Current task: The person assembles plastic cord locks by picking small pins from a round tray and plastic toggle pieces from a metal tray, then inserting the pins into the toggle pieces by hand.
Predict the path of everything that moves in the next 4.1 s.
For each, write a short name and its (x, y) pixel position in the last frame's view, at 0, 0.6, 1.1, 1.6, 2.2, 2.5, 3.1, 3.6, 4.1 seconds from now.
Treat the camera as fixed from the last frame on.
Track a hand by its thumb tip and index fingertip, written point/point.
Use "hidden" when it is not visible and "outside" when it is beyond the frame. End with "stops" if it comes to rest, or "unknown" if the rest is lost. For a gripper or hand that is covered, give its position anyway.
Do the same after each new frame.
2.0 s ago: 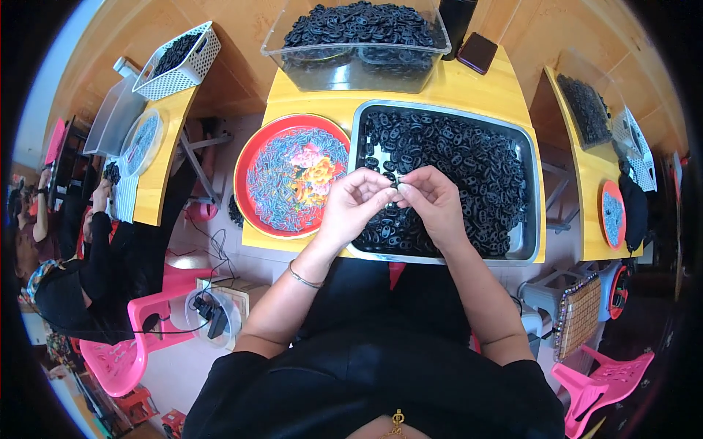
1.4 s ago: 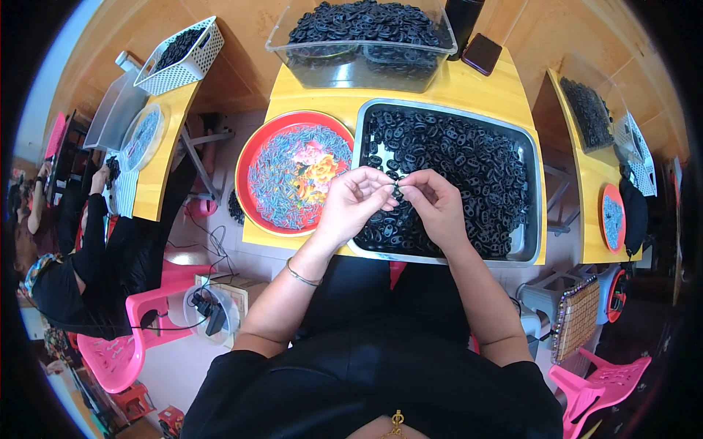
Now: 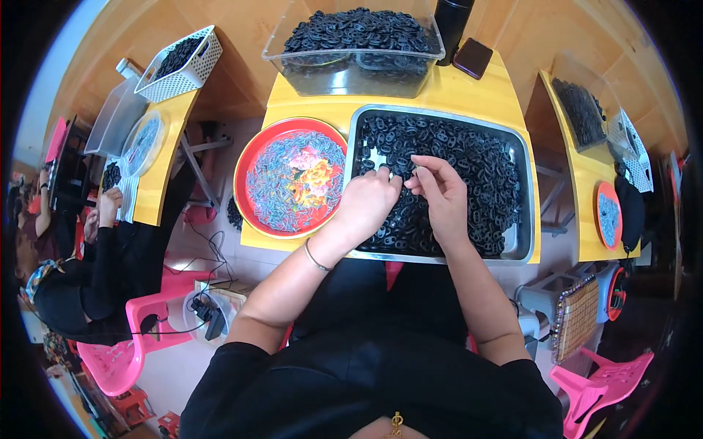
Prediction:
black plastic toggle piece: (414, 172) (406, 177) (395, 189) (394, 188) (393, 188) (394, 187) (395, 190) (395, 195) (394, 202)
left hand: (386, 195)/(391, 182) (391, 188)/(394, 180) (381, 186)/(377, 172) (382, 186)/(381, 173) (388, 192)/(387, 177) (389, 192)/(387, 179) (391, 194)/(390, 183) (389, 194)/(389, 186) (384, 197)/(379, 185)
right hand: (422, 168)/(416, 157) (414, 177)/(409, 162) (406, 189)/(402, 177) (405, 192)/(405, 182) (405, 191)/(406, 182) (405, 190)/(407, 184) (404, 193)/(408, 188) (400, 201)/(399, 182) (395, 212)/(391, 189)

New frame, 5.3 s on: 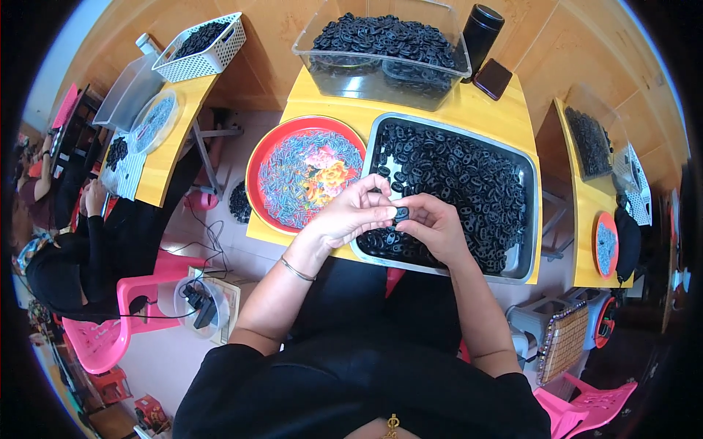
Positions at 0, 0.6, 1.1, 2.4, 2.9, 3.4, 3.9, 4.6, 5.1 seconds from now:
small metal pin: hidden hidden hidden hidden hidden hidden hidden (386, 181) (398, 194)
left hand: (394, 206)/(390, 192) (395, 208)/(393, 194) (404, 196)/(402, 181) (316, 158)/(315, 151) (334, 155)/(335, 149) (332, 153)/(327, 149) (325, 144)/(330, 159) (382, 180)/(390, 176) (391, 189)/(400, 186)
right hand: (402, 223)/(400, 204) (400, 227)/(401, 207) (407, 216)/(408, 189) (414, 205)/(408, 199) (413, 205)/(409, 199) (414, 204)/(408, 197) (408, 199)/(404, 191) (401, 186)/(400, 176) (417, 199)/(414, 189)

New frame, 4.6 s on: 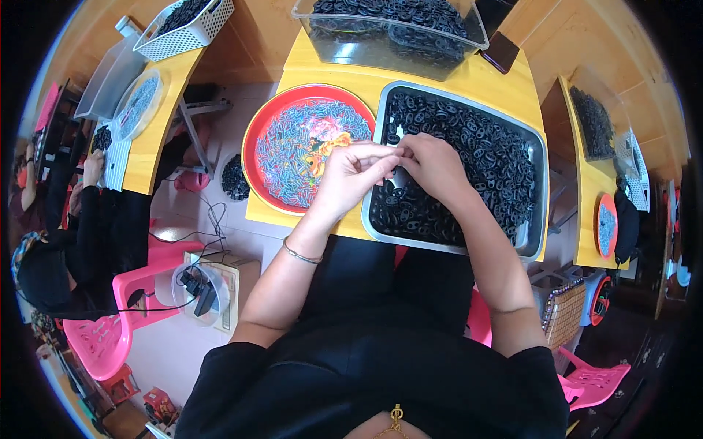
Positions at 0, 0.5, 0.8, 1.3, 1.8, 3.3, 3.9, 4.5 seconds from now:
small metal pin: (400, 156) (413, 169) (414, 174) (415, 181) (415, 181) (415, 182) (417, 173) (419, 176)
black plastic toggle piece: hidden (421, 168) (423, 173) (426, 175) (422, 180) (417, 187) (422, 172) (423, 178)
left hand: (396, 154)/(403, 150) (406, 165)/(414, 161) (392, 151)/(400, 175) (411, 183)/(414, 177) (409, 182)/(413, 177) (411, 183)/(412, 181) (414, 173)/(415, 174) (413, 178)/(416, 173)
right hand: (410, 159)/(409, 149) (432, 175)/(429, 164) (431, 180)/(428, 169) (434, 182)/(431, 169) (430, 184)/(429, 170) (424, 187)/(423, 176) (430, 180)/(428, 171) (429, 181)/(428, 175)

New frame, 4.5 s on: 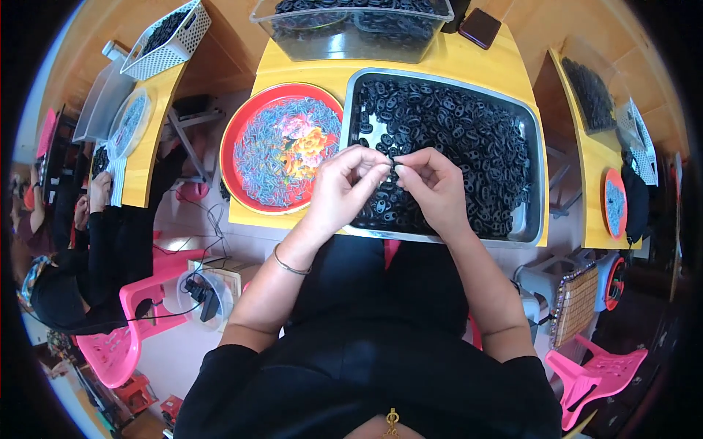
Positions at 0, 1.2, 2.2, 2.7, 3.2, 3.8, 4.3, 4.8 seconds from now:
black plastic toggle piece: (395, 166) (408, 155) (400, 164) (395, 168) (396, 164) (398, 159) (400, 161) (400, 166)
left hand: (385, 167)/(388, 161) (381, 161)/(388, 143) (384, 162)/(389, 146) (387, 166)/(390, 152) (386, 166)/(386, 143) (390, 163)/(388, 138) (394, 167)/(395, 146) (395, 170)/(398, 155)
right hand: (403, 169)/(401, 162) (415, 161)/(412, 150) (406, 171)/(406, 156) (402, 174)/(402, 161) (408, 167)/(406, 157) (410, 165)/(413, 152) (411, 164)/(415, 153) (410, 168)/(413, 161)

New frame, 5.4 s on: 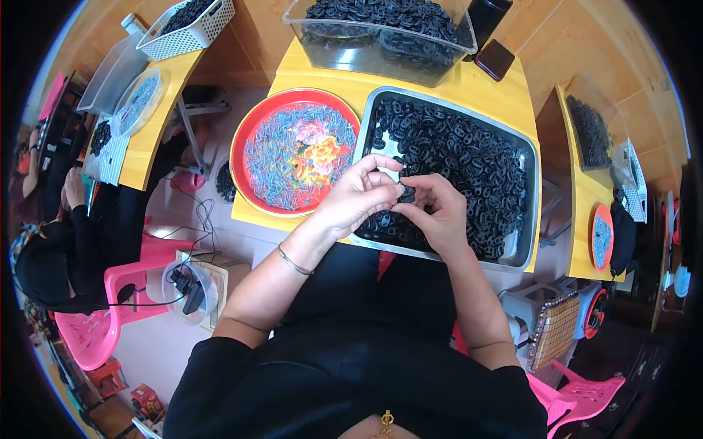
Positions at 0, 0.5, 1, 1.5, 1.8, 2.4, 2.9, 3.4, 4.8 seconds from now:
black plastic toggle piece: (406, 194) (406, 199) (405, 200) (402, 191) (408, 186) (419, 185) (413, 178) stops
left hand: (400, 185)/(401, 166) (401, 194)/(399, 178) (398, 194)/(397, 172) (399, 185)/(399, 165) (402, 185)/(406, 163) (396, 175)/(402, 165) (393, 172)/(397, 159) (394, 173)/(398, 161) (397, 176)/(397, 155)
right hand: (400, 204)/(409, 180) (397, 209)/(407, 190) (400, 210)/(407, 192) (402, 204)/(403, 178) (408, 199)/(408, 170) (423, 187)/(424, 179) (420, 185)/(425, 176) (418, 186)/(419, 174) (419, 182)/(417, 172)

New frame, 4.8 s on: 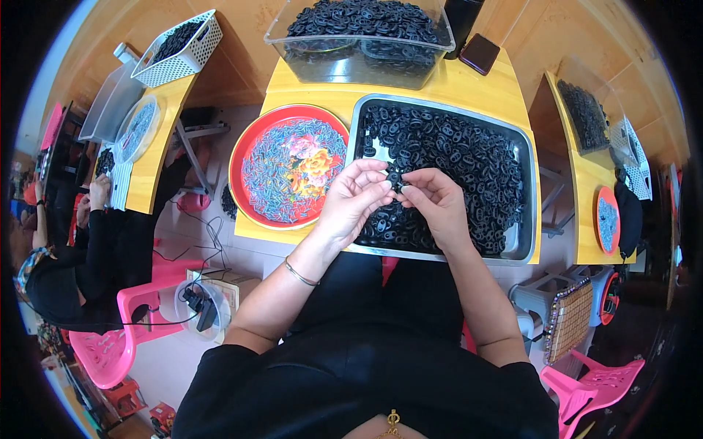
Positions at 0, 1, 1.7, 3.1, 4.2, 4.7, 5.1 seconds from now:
black plastic toggle piece: (400, 185) (399, 187) (400, 191) (399, 213) (393, 212) (389, 199) hidden
left hand: (388, 182)/(386, 162) (393, 187)/(394, 174) (395, 192)/(398, 179) (393, 212)/(400, 182) (385, 210)/(393, 178) (386, 197)/(394, 166) (342, 10)/outside
right hand: (410, 185)/(407, 176) (408, 190)/(412, 183) (408, 191)/(415, 186) (397, 227)/(396, 207) (394, 225)/(389, 199) (395, 224)/(391, 184) (394, 208)/(390, 191)

